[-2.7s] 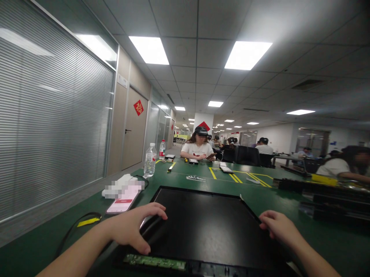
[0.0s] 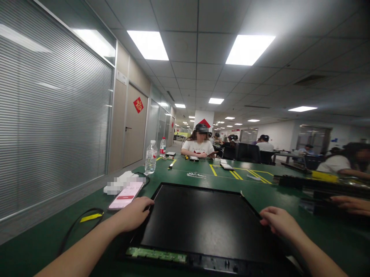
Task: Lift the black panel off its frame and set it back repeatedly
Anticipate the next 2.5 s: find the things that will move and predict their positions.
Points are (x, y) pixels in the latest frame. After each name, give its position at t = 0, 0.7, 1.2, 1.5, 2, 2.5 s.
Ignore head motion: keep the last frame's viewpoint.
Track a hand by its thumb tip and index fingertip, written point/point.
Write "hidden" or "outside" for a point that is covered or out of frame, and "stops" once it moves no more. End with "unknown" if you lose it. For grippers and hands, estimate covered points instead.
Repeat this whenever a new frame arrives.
thin black panel: (205, 219) (205, 219) (205, 211) stops
black frame with green circuit board: (200, 262) (200, 262) (203, 250) (203, 249) (201, 255) (201, 262)
left hand: (149, 210)/(156, 205) (147, 208)/(151, 208) (154, 197)/(153, 186) (155, 193)/(151, 182) (159, 200)/(162, 191) (161, 199)/(162, 194)

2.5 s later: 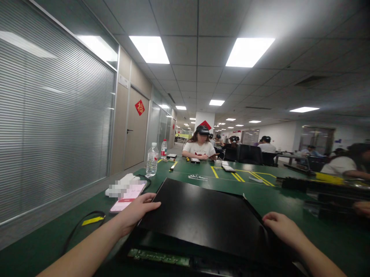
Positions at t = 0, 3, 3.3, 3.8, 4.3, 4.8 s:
thin black panel: (206, 215) (291, 204) (294, 205) (286, 206) (283, 205) (283, 204)
left hand: (162, 203)/(163, 197) (163, 209)/(166, 205) (163, 214)/(166, 209) (161, 215)/(165, 210) (162, 217)/(165, 212) (161, 219)/(165, 214)
right hand: (266, 220)/(263, 223) (311, 209)/(322, 211) (306, 212)/(317, 209) (295, 218)/(304, 215) (290, 218)/(299, 216) (291, 217)/(298, 215)

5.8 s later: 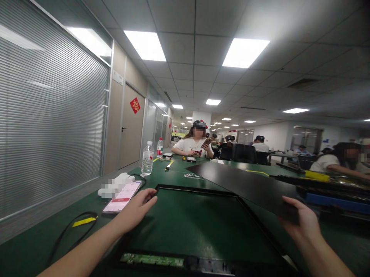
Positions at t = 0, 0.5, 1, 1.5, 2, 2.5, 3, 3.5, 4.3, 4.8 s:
thin black panel: (256, 199) (234, 200) (209, 202) (203, 203) (201, 206) (201, 207) (201, 208) (202, 211) (204, 214) (204, 216)
left hand: (157, 196)/(158, 192) (153, 188)/(156, 189) (156, 192)/(158, 188) (153, 191)/(155, 184) (154, 191)/(155, 184) (157, 195)/(158, 188) (157, 196)/(158, 190) (156, 198)/(156, 195) (159, 201)/(159, 199) (160, 203)/(160, 200)

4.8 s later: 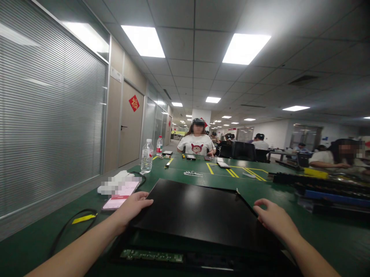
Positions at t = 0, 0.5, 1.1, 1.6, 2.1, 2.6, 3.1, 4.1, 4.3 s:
left hand: (157, 200)/(157, 197) (158, 200)/(157, 197) (158, 200)/(156, 196) (158, 200)/(155, 196) (156, 198)/(155, 194) (154, 205)/(152, 204) unknown

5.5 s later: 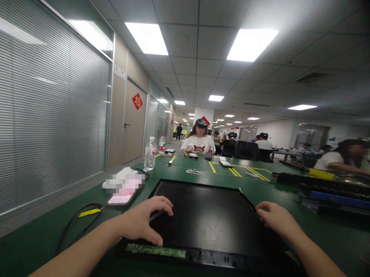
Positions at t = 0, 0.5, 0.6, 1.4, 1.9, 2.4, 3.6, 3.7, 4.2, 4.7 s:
thin black panel: (204, 215) (204, 215) (204, 215) (204, 215) (205, 214) (205, 210) (203, 204) (203, 203) (203, 203) (205, 208)
black frame with green circuit board: (199, 256) (199, 256) (199, 256) (199, 256) (201, 255) (201, 250) (199, 246) (199, 245) (199, 246) (202, 252)
left hand: (159, 244)/(172, 218) (161, 247)/(174, 221) (161, 246)/(173, 221) (150, 204)/(157, 199) (144, 206)/(157, 197) (154, 199)/(154, 186) (150, 188)/(147, 182) (151, 188)/(148, 181) (153, 187)/(150, 181) (159, 191)/(160, 189)
right hand: (259, 209)/(257, 211) (260, 210)/(256, 211) (259, 210)/(256, 211) (264, 212)/(261, 211) (266, 219)/(258, 214) (266, 217)/(260, 214) (262, 216)/(256, 214) stops

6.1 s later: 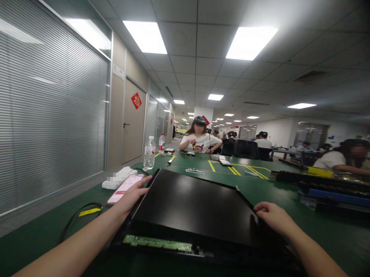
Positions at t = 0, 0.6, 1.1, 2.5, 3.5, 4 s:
thin black panel: (202, 202) (202, 204) (202, 204) (204, 200) (212, 193) hidden
black frame with green circuit board: (201, 251) (202, 256) stops
left hand: (155, 189)/(151, 176) (159, 192)/(162, 183) (161, 187)/(164, 182) (160, 188)/(163, 174) (154, 180)/(157, 176) (157, 204)/(159, 196)
right hand: (259, 213)/(254, 211) (260, 212)/(255, 211) (259, 212)/(255, 211) (256, 202)/(254, 207) unknown

